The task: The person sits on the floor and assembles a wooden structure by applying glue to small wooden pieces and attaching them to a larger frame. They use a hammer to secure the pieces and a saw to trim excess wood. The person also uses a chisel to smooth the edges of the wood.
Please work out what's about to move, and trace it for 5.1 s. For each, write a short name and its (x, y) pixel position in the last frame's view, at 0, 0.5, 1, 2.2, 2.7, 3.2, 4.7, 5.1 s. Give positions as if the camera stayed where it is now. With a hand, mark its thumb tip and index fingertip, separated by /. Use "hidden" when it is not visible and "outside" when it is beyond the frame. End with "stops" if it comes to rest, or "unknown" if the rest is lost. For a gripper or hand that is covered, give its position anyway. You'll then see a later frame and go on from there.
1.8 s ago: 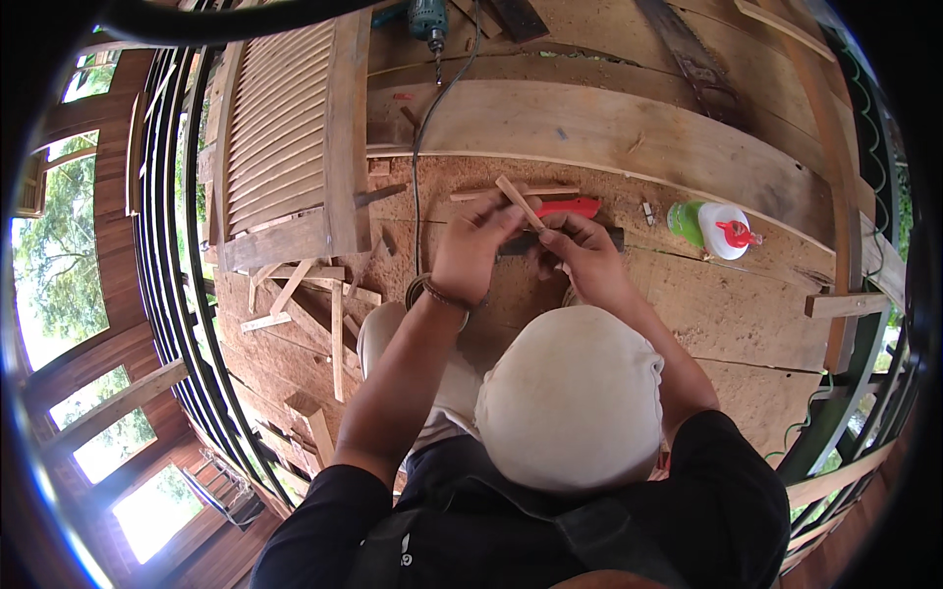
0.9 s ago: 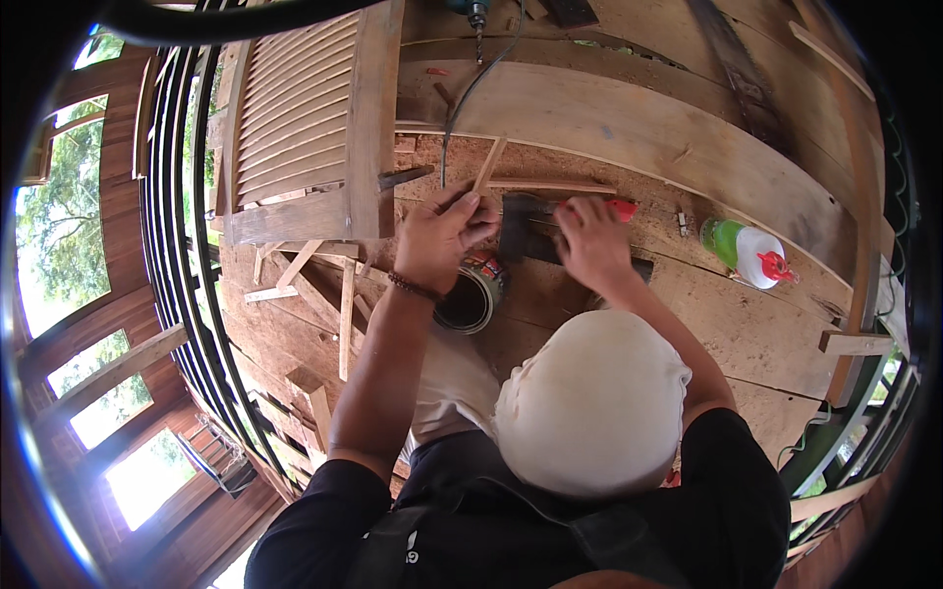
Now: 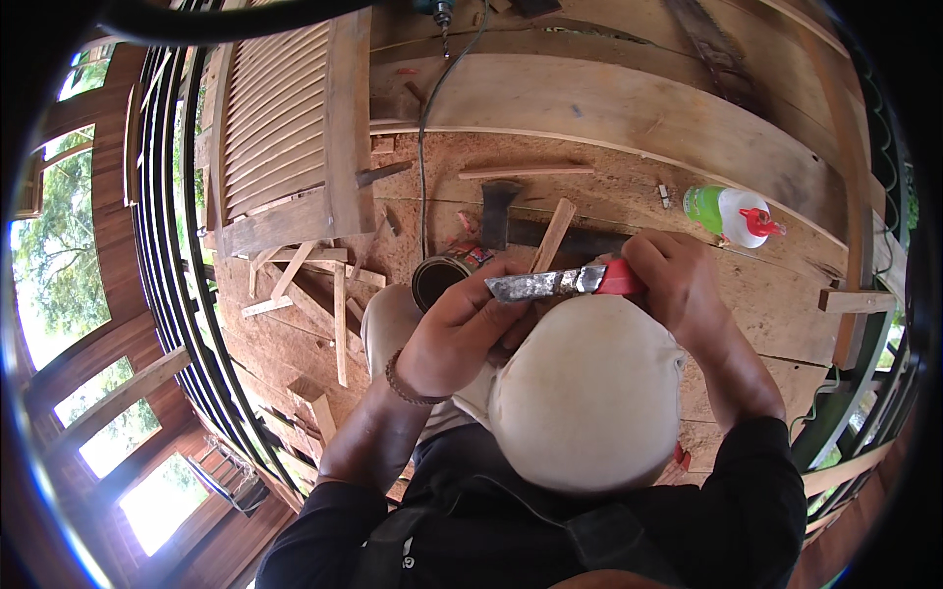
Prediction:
small wooden stick: (551, 240) (547, 254) (540, 259) (524, 263) (518, 249) (521, 228) (520, 253) (515, 263)
red-handled knife: (592, 278) (602, 268) (584, 266) (562, 253) (543, 156) (547, 236) (541, 263) (567, 256)
left hand: (514, 303)/(529, 290) (510, 311)/(537, 301) (499, 328)/(521, 316) (493, 337)/(496, 315) (500, 306)/(491, 288) (500, 273)/(523, 276) (505, 307)/(512, 295) (491, 336)/(494, 328)
right hand: (615, 283)/(635, 265) (614, 273)/(635, 265) (606, 271)/(627, 262) (600, 270)/(615, 254) (556, 230)/(559, 225) (588, 260)/(598, 237) (595, 269)/(602, 248) (604, 267)/(619, 252)

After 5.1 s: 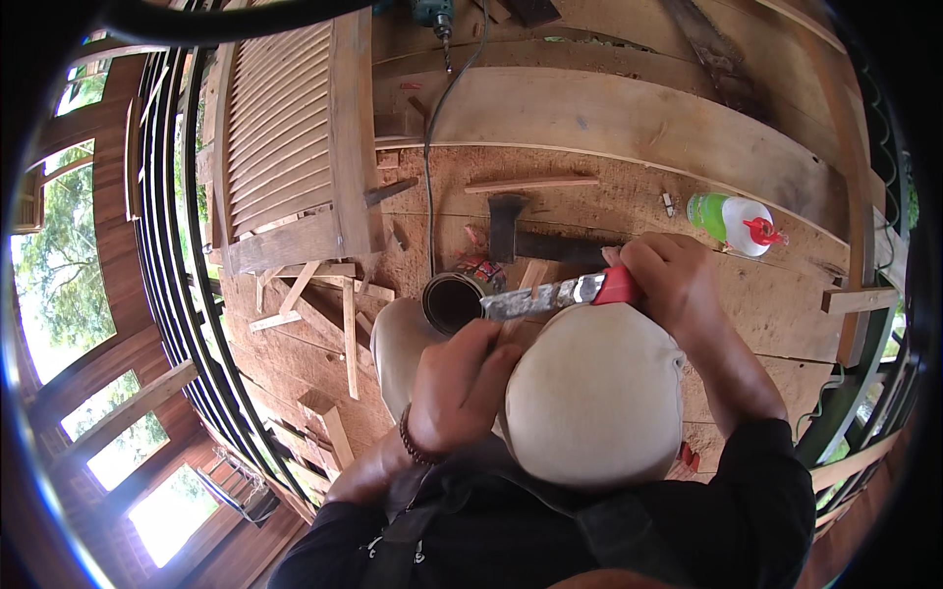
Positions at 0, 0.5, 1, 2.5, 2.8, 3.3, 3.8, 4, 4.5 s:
small wooden stick: (530, 280) (534, 277) (517, 319) (522, 265) (529, 268) (527, 281) (519, 318) (512, 297) (522, 323)
red-handled knife: (591, 289) (591, 287) (597, 287) (567, 287) (567, 289) (575, 288) (581, 287) (580, 258) (593, 263)
left hand: (509, 352)/(511, 344) (519, 340)/(516, 326) (508, 351)/(504, 334) (517, 317)/(533, 316) (520, 321)/(535, 316) (511, 341)/(509, 338) (515, 354)/(507, 343) (509, 346)/(500, 332) (509, 363)/(504, 344)
right hand: (616, 280)/(630, 266) (615, 285)/(628, 266) (616, 278)/(634, 266) (605, 281)/(609, 261) (603, 281)/(609, 262) (599, 281)/(615, 265) (604, 280)/(624, 267) stops

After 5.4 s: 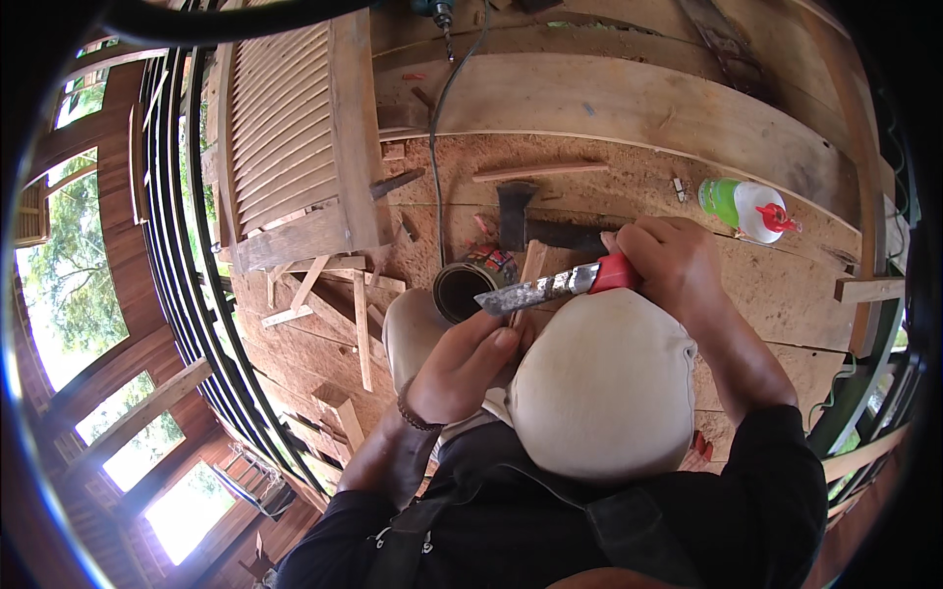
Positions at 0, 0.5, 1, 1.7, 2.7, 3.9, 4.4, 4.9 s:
small wooden stick: (532, 269) (525, 260) (533, 268) (510, 257) (462, 236) (504, 303) (500, 330) (509, 319)
red-handled knife: (585, 277) (579, 267) (578, 277) (571, 273) (563, 88) (583, 233) (397, 279) (359, 354)
dark hatchet: (550, 233) (550, 233) (550, 233) (550, 233) (550, 233) (539, 227) (273, 340) (270, 405)
left hand: (511, 327)/(527, 334) (514, 305)/(522, 322) (521, 325)/(526, 320) (495, 312)/(497, 310) (441, 260)/(485, 253) (495, 324)/(509, 322) (513, 332)/(515, 320) (508, 327)/(512, 320)
right hand: (614, 271)/(620, 247) (607, 277)/(612, 258) (612, 268)/(617, 248) (610, 265)/(616, 248) (599, 111)/(598, 84) (602, 256)/(603, 228) (422, 325)/(396, 265) (391, 369)/(360, 322)

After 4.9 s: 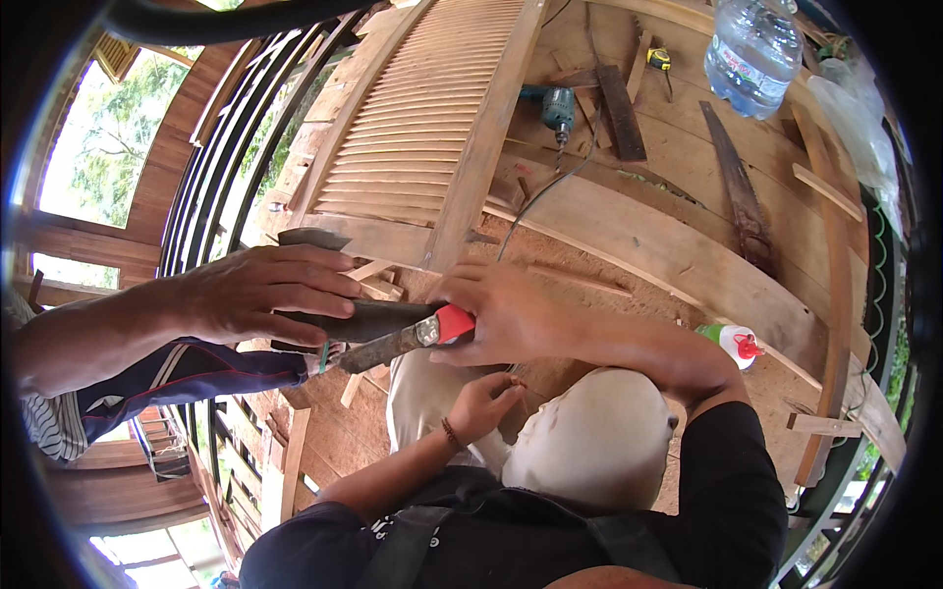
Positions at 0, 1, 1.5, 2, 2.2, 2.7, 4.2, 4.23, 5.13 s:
small wooden stick: (517, 383) (580, 313) (590, 320) (586, 334) (571, 355) (569, 325) (587, 324) stops
red-handled knife: (427, 333) (630, 268) (613, 354) (614, 355) (626, 357) (629, 351) (639, 286) (639, 285) (608, 354)
dark hatchet: (361, 318) (197, 355) hidden hidden hidden hidden hidden hidden hidden
left hand: (515, 388)/(518, 386) (557, 332)/(577, 334) (557, 350)/(574, 335) (550, 373)/(560, 363) (546, 377)/(562, 361) (544, 362)/(555, 345) (562, 347)/(579, 342) (562, 344)/(580, 342) (551, 355)/(566, 336)
right hand: (447, 356)/(443, 309) (589, 299)/(590, 293) (618, 362)/(627, 339) (620, 358)/(628, 337) (626, 358)/(635, 340) (623, 356)/(637, 338) (600, 310)/(601, 319) (601, 310)/(601, 318) (620, 361)/(629, 341)

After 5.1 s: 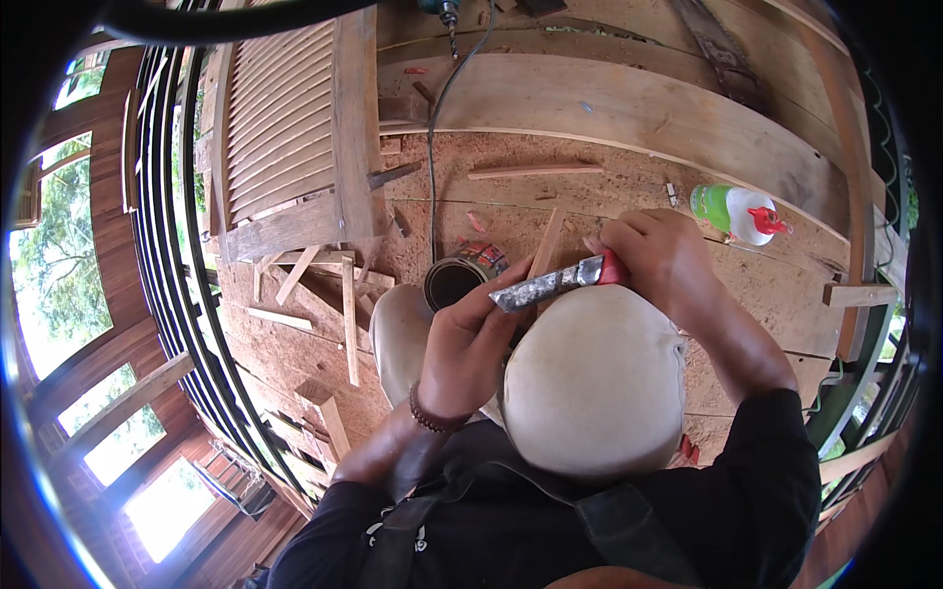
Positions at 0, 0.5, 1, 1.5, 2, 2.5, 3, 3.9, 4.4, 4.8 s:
small wooden stick: (545, 249) (536, 271) (542, 275) (543, 241) (537, 263) (528, 310) (537, 253) (529, 305) (540, 316) (412, 218)
red-handled knife: (589, 271) (601, 271) (625, 204) (592, 248) (599, 270) (638, 240) (594, 269) (606, 268) (615, 259) (570, 102)
left hand: (511, 305)/(525, 269) (502, 335)/(513, 296) (513, 328)/(516, 281) (523, 297)/(540, 282) (515, 331)/(523, 317) (508, 349)/(509, 336) (533, 308)/(520, 290) (514, 355)/(510, 333) (517, 356)/(505, 332) (428, 238)/(435, 236)
right hand: (607, 275)/(612, 249) (612, 273)/(617, 248) (576, 241)/(576, 240) (599, 256)/(603, 238) (615, 270)/(617, 247) (618, 248)/(638, 253) (613, 275)/(614, 245) (615, 276)/(618, 247) (618, 270)/(624, 250) (587, 124)/(592, 103)

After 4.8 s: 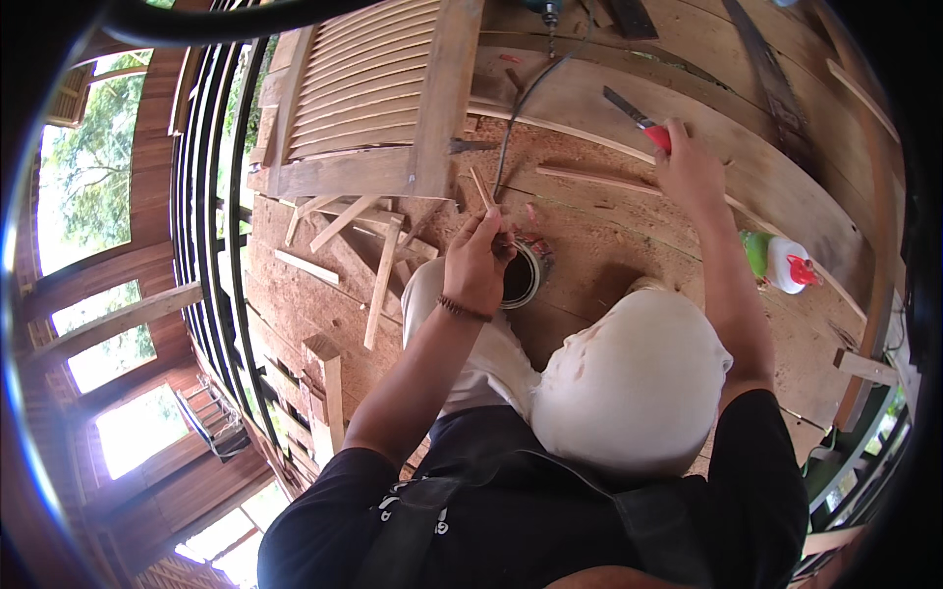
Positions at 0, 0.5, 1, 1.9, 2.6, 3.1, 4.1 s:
small wooden stick: (483, 191) (479, 198) (477, 191) (480, 193) (478, 188) (546, 221) (573, 210)
red-handled knife: (647, 125) (653, 123) (655, 123) (655, 123) (655, 123) (655, 123) (671, 184)
left hand: (494, 215)/(501, 215) (489, 197)/(490, 202) (402, 208)/(432, 207) (386, 178)/(399, 179) (389, 174)/(403, 178) (390, 178)/(408, 187) (562, 243)/(578, 235)
right hand: (660, 148)/(668, 131) (649, 147)/(664, 118) (491, 202)/(503, 197) (504, 210)/(513, 196) (481, 198)/(499, 190) (564, 232)/(577, 229) (664, 211)/(675, 198)

